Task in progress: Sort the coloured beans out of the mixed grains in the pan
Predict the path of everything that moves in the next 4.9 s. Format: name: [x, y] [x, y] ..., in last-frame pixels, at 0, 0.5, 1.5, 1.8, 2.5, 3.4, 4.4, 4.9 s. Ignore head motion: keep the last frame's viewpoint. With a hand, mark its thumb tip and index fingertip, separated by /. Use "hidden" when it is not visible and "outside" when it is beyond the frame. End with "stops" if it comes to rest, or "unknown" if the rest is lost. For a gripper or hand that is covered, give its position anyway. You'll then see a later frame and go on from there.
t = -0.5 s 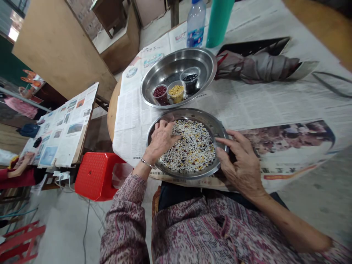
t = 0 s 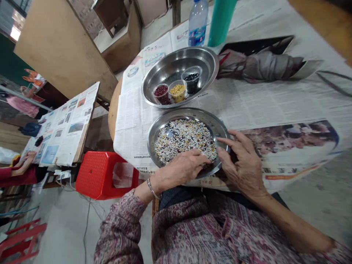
left hand: [203, 166]/[211, 166] [181, 137]/[174, 127] [192, 140]/[203, 138] [173, 139]/[177, 139] [166, 154]/[169, 157] [160, 153]/[163, 149] stops
right hand: [219, 149]/[214, 139] [219, 149]/[215, 140] [219, 149]/[215, 140] [218, 149]/[214, 140] [183, 144]/[178, 140] [185, 137]/[179, 139] [182, 142]/[177, 143] [186, 143]/[186, 148]

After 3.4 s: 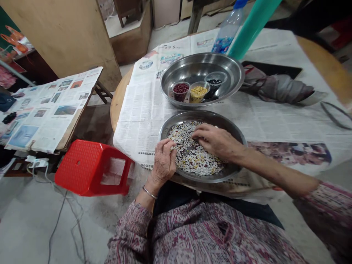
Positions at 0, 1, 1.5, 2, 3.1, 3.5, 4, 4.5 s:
mixed grains and beans: [194, 149] [194, 148] [193, 149] [196, 149] [193, 148] [196, 149] [199, 140] [195, 143]
left hand: [174, 151]/[177, 146] [172, 151]/[176, 148] [174, 150]/[177, 149] [177, 151]/[180, 154] [174, 151]/[177, 152] [174, 151]/[178, 152] [174, 151]/[176, 146] [172, 151]/[175, 146]
right hand: [198, 138]/[190, 140] [194, 143]/[188, 144] [197, 144]/[196, 149] [202, 135]/[196, 135] [198, 141]/[196, 138] [186, 142]/[179, 143] [179, 164]/[174, 160] [195, 154]/[190, 157]

